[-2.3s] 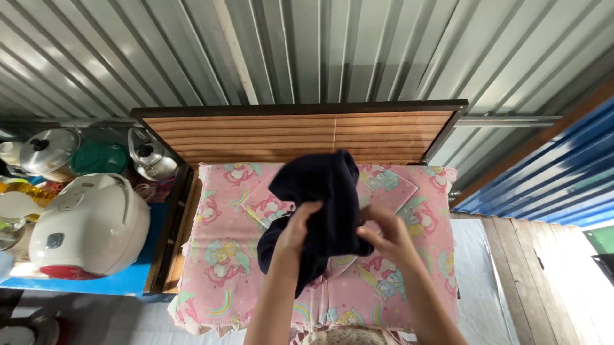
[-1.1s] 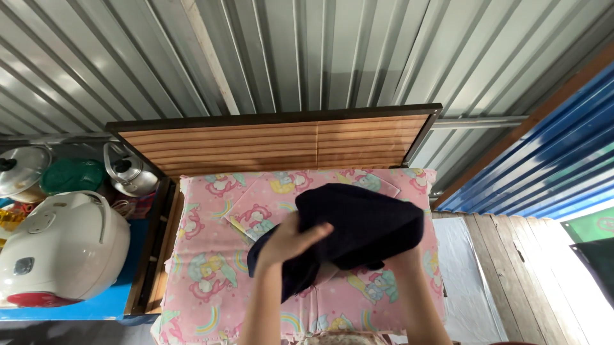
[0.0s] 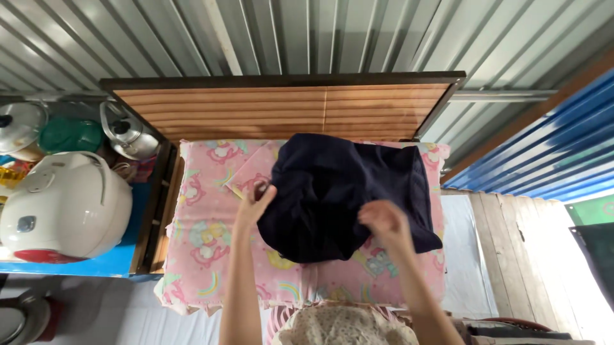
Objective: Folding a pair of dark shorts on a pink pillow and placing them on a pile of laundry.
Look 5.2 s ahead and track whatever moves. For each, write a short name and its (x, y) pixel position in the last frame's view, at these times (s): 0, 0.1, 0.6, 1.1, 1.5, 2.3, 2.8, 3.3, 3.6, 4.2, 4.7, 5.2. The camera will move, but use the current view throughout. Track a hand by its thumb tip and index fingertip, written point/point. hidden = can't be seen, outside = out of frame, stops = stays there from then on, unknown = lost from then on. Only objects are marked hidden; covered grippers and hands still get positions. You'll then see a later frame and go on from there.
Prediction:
dark navy shorts: (343, 196) (347, 198) (348, 202) (340, 204) (344, 208) (338, 223) (348, 208) (385, 199) (333, 205) (329, 214) (346, 232) (338, 216)
left hand: (272, 187)/(271, 186) (286, 199)/(280, 195) (281, 209)/(295, 201) (253, 184)/(266, 179) (279, 212)/(273, 185) (263, 244)/(263, 226) (262, 208)/(274, 166) (239, 166)/(241, 119) (270, 145)/(260, 126) (260, 248)/(250, 220) (222, 203)/(235, 200) (254, 226)/(255, 223)
right hand: (366, 218)/(366, 210) (336, 227)/(338, 218) (332, 232)/(336, 219) (438, 223)/(421, 199) (407, 222)/(408, 214) (417, 238)/(416, 227) (462, 202)/(470, 182) (610, 175)/(597, 163) (442, 146)/(440, 141) (368, 299)/(373, 280) (441, 209)/(426, 202) (414, 249)/(418, 235)

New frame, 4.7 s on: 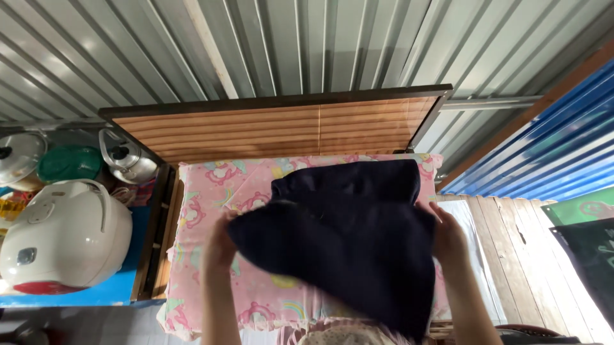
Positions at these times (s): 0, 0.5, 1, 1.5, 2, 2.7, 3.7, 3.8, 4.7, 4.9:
dark navy shorts: (347, 238) (339, 222) (338, 215) (344, 232) (341, 232) (346, 233) (350, 246) (350, 247) (337, 241) (325, 179)
left hand: (222, 216)/(235, 213) (255, 237)/(256, 234) (259, 224)/(252, 210) (251, 270)/(261, 258) (260, 262)/(257, 248) (253, 266)/(252, 236) (293, 238)/(287, 218) (294, 239)/(293, 208) (232, 204)/(238, 178) (244, 176)/(243, 150)
right hand: (440, 209)/(425, 203) (417, 250)/(419, 236) (431, 224)/(427, 203) (431, 290)/(428, 263) (398, 289)/(406, 275) (516, 327)/(512, 317) (410, 198)/(412, 194) (417, 198)/(418, 192) (459, 220)/(446, 204) (441, 164)/(442, 152)

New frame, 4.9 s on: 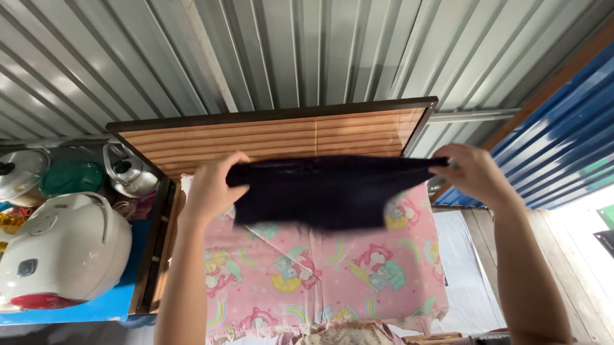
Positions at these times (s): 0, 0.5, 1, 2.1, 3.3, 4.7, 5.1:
dark navy shorts: (324, 190) (328, 226) (327, 224) (330, 230) (334, 223) (325, 225) (325, 225)
left hand: (249, 188)/(248, 164) (259, 278)/(261, 257) (265, 254)/(248, 240) (323, 179)/(328, 174) (323, 172)/(323, 157) (293, 234)/(283, 213) (292, 237)/(283, 216)
right hand: (432, 174)/(432, 163) (422, 287)/(417, 271) (387, 246)/(402, 238) (371, 208)/(379, 201) (377, 185)/(381, 181) (362, 203)/(370, 180) (345, 246)/(350, 217)

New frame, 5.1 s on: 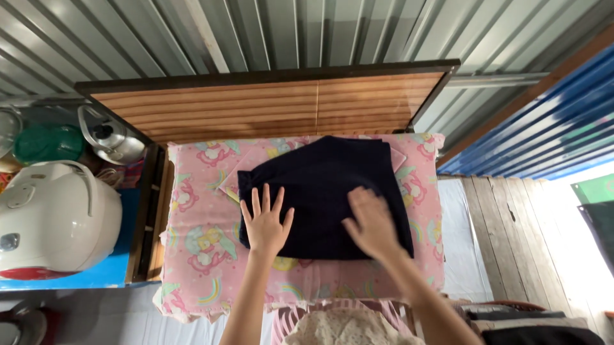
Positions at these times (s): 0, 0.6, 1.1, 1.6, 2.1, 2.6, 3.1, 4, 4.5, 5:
dark navy shorts: (326, 201) (326, 201) (338, 192) (361, 238) (338, 208) (338, 208) (338, 208) (335, 214) (337, 212) (329, 202)
left hand: (291, 211)/(281, 189) (274, 262)/(280, 238) (265, 231)/(274, 210) (241, 183)/(254, 162) (259, 211)/(251, 196) (260, 217)/(250, 201) (262, 216)/(253, 203) (272, 185)/(250, 169) (267, 173)/(267, 165) (262, 176)/(244, 163)
right hand: (347, 221)/(353, 192) (405, 258)/(392, 246) (425, 233)/(420, 223) (471, 154)/(465, 136) (413, 203)/(419, 190) (430, 217)/(417, 217) (453, 221)/(464, 217) (398, 169)/(402, 157) (396, 146)/(400, 137) (391, 176)/(407, 161)

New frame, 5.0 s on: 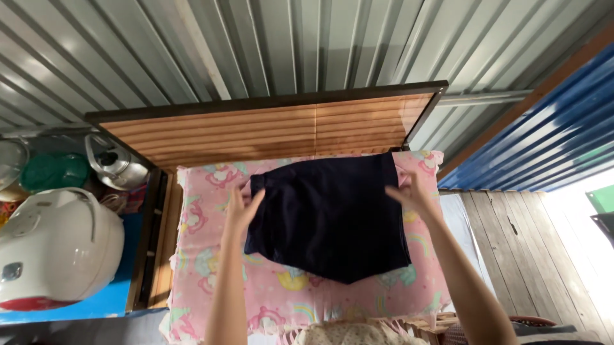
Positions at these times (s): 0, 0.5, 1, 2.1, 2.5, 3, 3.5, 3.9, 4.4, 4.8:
left hand: (263, 193)/(245, 181) (266, 217)/(238, 202) (254, 237)/(228, 220) (292, 193)/(281, 172) (290, 193)/(279, 172) (294, 197)/(285, 174) (295, 197)/(285, 173) (293, 196)/(286, 174) (329, 226)/(325, 201) (289, 223)/(279, 199)
right hand: (388, 191)/(403, 176) (402, 230)/(412, 224) (401, 248)/(417, 259) (320, 210)/(321, 181) (354, 183)/(373, 161) (329, 183)/(338, 156) (324, 188)/(332, 166) (351, 198)/(364, 172) (339, 226)/(334, 202) (376, 215)/(386, 191)

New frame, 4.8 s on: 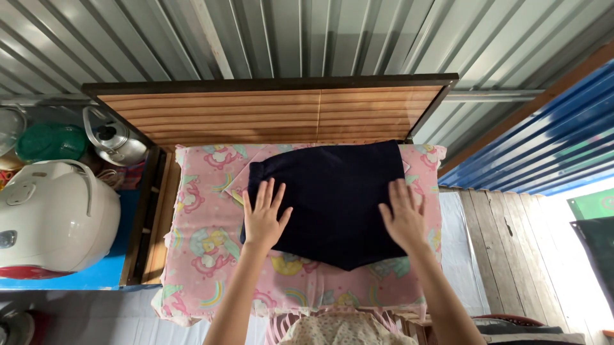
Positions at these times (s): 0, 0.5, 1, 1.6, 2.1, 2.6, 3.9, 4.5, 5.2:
dark navy shorts: (328, 204) (328, 204) (328, 204) (330, 206) (332, 192) (331, 175) (338, 205) (332, 204) (332, 204)
left hand: (291, 209)/(283, 184) (334, 239)/(331, 210) (250, 183)/(237, 169) (271, 160)/(269, 163) (266, 152)/(269, 145) (263, 211)/(270, 199) (272, 219)/(256, 184) (312, 211)/(294, 165) (320, 227)/(308, 184)
right hand: (380, 207)/(392, 183) (345, 234)/(351, 208) (401, 178)/(414, 162) (377, 150)/(380, 139) (400, 139)/(405, 128) (424, 216)/(415, 206) (387, 168)/(406, 151) (353, 178)/(372, 148) (344, 213)/(356, 183)

